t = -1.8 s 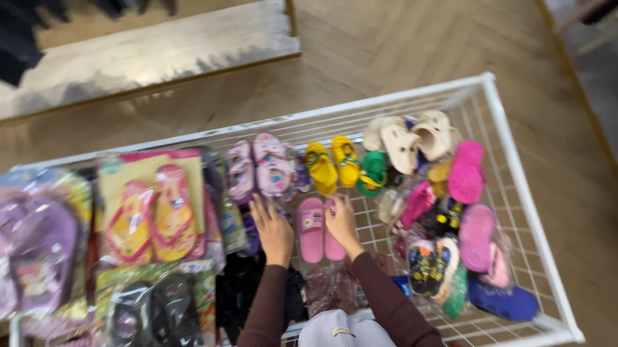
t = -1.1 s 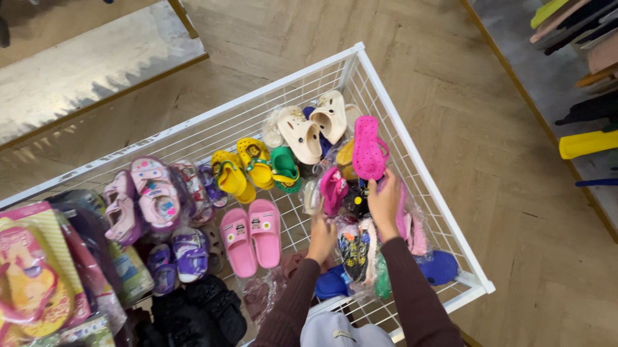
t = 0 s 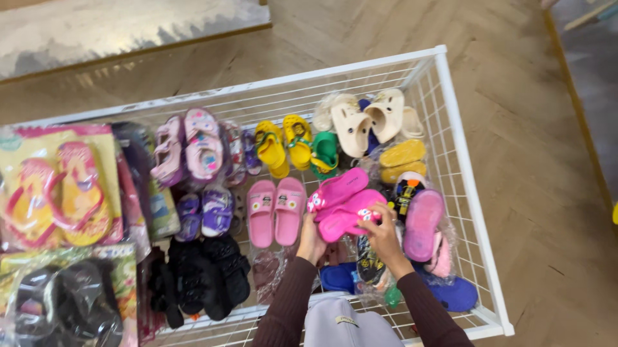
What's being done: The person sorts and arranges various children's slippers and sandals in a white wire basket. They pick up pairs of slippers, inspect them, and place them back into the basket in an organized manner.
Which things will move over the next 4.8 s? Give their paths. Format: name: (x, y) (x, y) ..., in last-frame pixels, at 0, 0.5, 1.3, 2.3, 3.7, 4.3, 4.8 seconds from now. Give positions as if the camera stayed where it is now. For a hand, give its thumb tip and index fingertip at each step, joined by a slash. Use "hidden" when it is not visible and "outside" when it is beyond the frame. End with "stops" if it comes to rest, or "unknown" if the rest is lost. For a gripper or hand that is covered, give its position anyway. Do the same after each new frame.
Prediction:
hot pink flip-flop: (351, 216) (288, 243) (311, 240) (282, 216) (278, 209) stops
hot pink flip-flop: (338, 190) (293, 210) (278, 218) (257, 217) (251, 211) stops
cream clog with charms: (351, 127) (351, 127) (351, 127) (351, 127) (348, 116) (350, 115) (321, 152)
cream clog with charms: (386, 114) (386, 114) (386, 114) (386, 114) (386, 114) (385, 107) (360, 144)
brown strap sandal: (318, 254) (318, 254) (318, 254) (318, 254) (381, 217) (314, 226) (314, 226)
left hand: (314, 211)/(320, 207) (264, 230)/(264, 222) (269, 245)/(266, 236) (266, 249)/(262, 246) (349, 143)/(334, 138) (358, 133)/(347, 125) (323, 181)/(307, 153)
right hand: (364, 231)/(359, 221) (300, 241)/(300, 221) (314, 245)/(318, 252) (291, 228)/(299, 230) (390, 216)/(405, 207) (383, 119)/(398, 113) (353, 179)/(372, 147)

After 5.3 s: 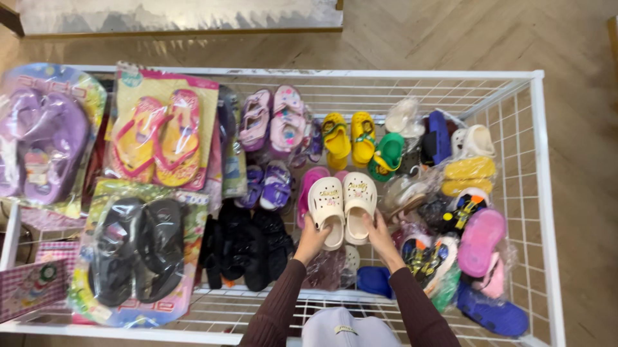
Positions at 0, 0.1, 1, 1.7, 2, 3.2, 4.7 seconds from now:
cream clog with charms: (327, 210) (313, 221) (302, 261) (306, 255) stops
cream clog with charms: (359, 205) (344, 216) (333, 260) (340, 247) stops
yellow shoes in plastic bag: (468, 176) (468, 176) (468, 176) (467, 166) (442, 163) (418, 108) (465, 144)
white cartoon clog: (477, 141) (477, 141) (477, 141) (477, 141) (477, 141) (400, 194) (376, 215)
white cartoon clog: hidden hidden hidden hidden (504, 130) (504, 130) (480, 202)
left hand: (329, 227)/(314, 210) (312, 235)/(300, 222) (295, 264)/(294, 265) (427, 186)/(417, 163) (428, 163)/(428, 164) (410, 100)/(420, 97) (379, 218)/(389, 192)
right hand: (365, 215)/(371, 206) (348, 234)/(353, 223) (343, 271)/(357, 259) (478, 172)/(508, 166) (476, 166)/(483, 161) (439, 183)/(433, 178) (491, 212)/(501, 210)

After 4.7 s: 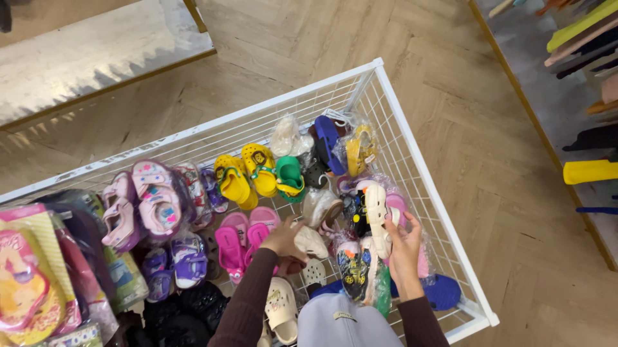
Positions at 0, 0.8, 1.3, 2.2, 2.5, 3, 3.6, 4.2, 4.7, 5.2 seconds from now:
yellow shoes in plastic bag: (359, 150) (359, 150) (359, 150) (359, 150) (359, 150) (359, 150) (359, 150) (359, 150) (367, 141) (381, 126)
white cartoon clog: (310, 242) (253, 241) (259, 260) (269, 243) (262, 246) (267, 252) (264, 256) (261, 250) stops
white cartoon clog: (378, 218) (287, 252) (239, 301) (238, 257) (240, 248) (235, 256) stops
left hand: (303, 257)/(306, 224) (248, 273)/(239, 255) (272, 289)/(273, 274) (231, 282)/(216, 262) (232, 271)/(215, 253) (236, 278)/(209, 257) (223, 286)/(206, 262) (276, 239)/(270, 224) (318, 180)/(316, 166) (337, 156)/(322, 151)
right hand: (391, 223)/(402, 213) (294, 276)/(302, 246) (245, 303)/(252, 287) (243, 271)/(253, 251) (236, 275)/(250, 261) (268, 228)/(274, 226) (266, 226)/(268, 224) (325, 173)/(339, 159) (361, 146)/(381, 125) (380, 141)/(386, 119)

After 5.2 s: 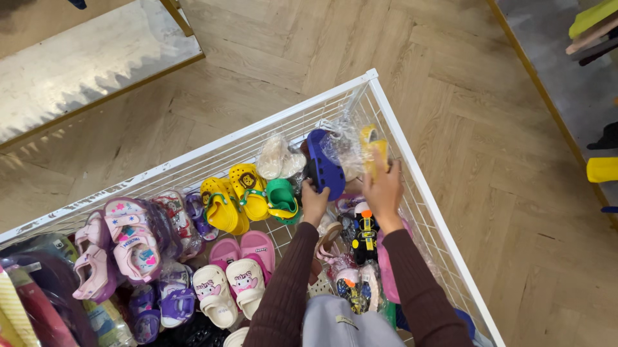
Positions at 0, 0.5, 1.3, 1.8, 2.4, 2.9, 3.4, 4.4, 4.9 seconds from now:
brown strap sandal: (300, 287) (300, 287) (300, 287) (300, 287) (300, 287) (308, 293) (280, 339) outside outside
brown strap sandal: hidden (302, 147) (319, 170) (328, 314) outside outside outside outside outside
yellow shoes in plastic bag: (372, 152) (366, 173) stops
blue slide with black strap: (324, 164) (346, 229) (348, 227) stops
left hand: (327, 185)/(310, 179) (343, 258)/(333, 235) (355, 277)/(354, 253) outside/(339, 337) (284, 333)/(287, 318) outside/(272, 346) outside/(257, 346) outside outside
right hand: (370, 175)/(375, 151) (323, 151)/(316, 140) (345, 161)/(344, 148) (396, 195)/(398, 192) (307, 308)/(305, 297) (299, 301)/(297, 293) outside/(285, 339) outside outside/(279, 339)

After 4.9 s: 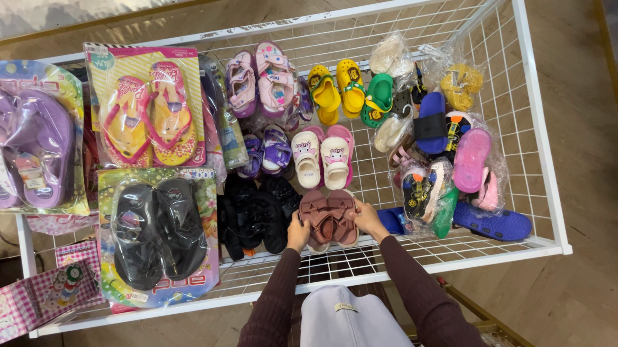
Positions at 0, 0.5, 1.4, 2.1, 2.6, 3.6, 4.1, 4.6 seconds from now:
brown strap sandal: (316, 218) (317, 217) (343, 192) stops
brown strap sandal: (342, 216) (344, 215) (363, 195) stops
blue slide with black strap: (431, 122) (431, 122) (431, 122) (430, 115) (431, 143) (384, 156) (380, 163) (388, 174)
blue slide with black strap: (492, 222) (492, 222) (492, 222) (479, 216) (507, 166) (387, 188) (396, 195) (406, 200)
white shoes in plastic bag: (393, 132) (393, 132) (393, 132) (393, 132) (393, 132) (393, 132) (398, 139) (483, 39)
left hand: (308, 216)/(300, 206) (306, 216)/(300, 210) (433, 141)/(434, 128) (454, 115)/(446, 109) (457, 133)/(456, 119) (387, 156)/(385, 159) (377, 168)/(380, 165) (384, 174)/(391, 174)
right hand: (349, 211)/(353, 195) (348, 210)/(354, 195) (494, 159)/(511, 151) (509, 217)/(510, 210) (551, 151)/(540, 140) (458, 154)/(454, 151) (410, 155)/(396, 122) (466, 73)/(489, 38)

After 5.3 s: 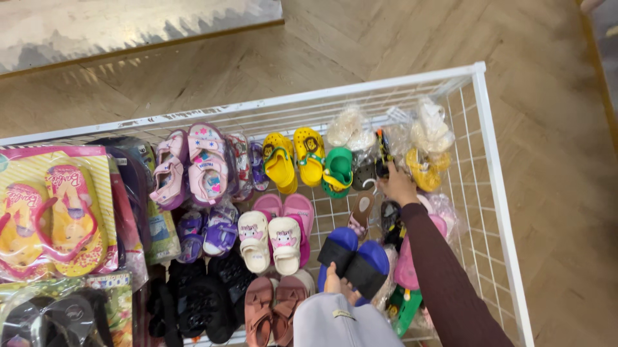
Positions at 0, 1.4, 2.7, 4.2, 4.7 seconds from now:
blue slide with black strap: (336, 256) (326, 226) stops
blue slide with black strap: (366, 272) (354, 227) stops
black and yellow sneaker: (391, 222) (391, 222) (435, 211) (348, 182) (287, 154)
left hand: (332, 259)/(352, 259) (327, 220)/(340, 216) (389, 212)/(396, 206) (326, 196)/(322, 190) (284, 181)/(282, 177)
right hand: (378, 183)/(388, 163) (398, 271)/(399, 254) (451, 224)/(471, 218) (380, 157)/(382, 147) (379, 162)/(384, 143)

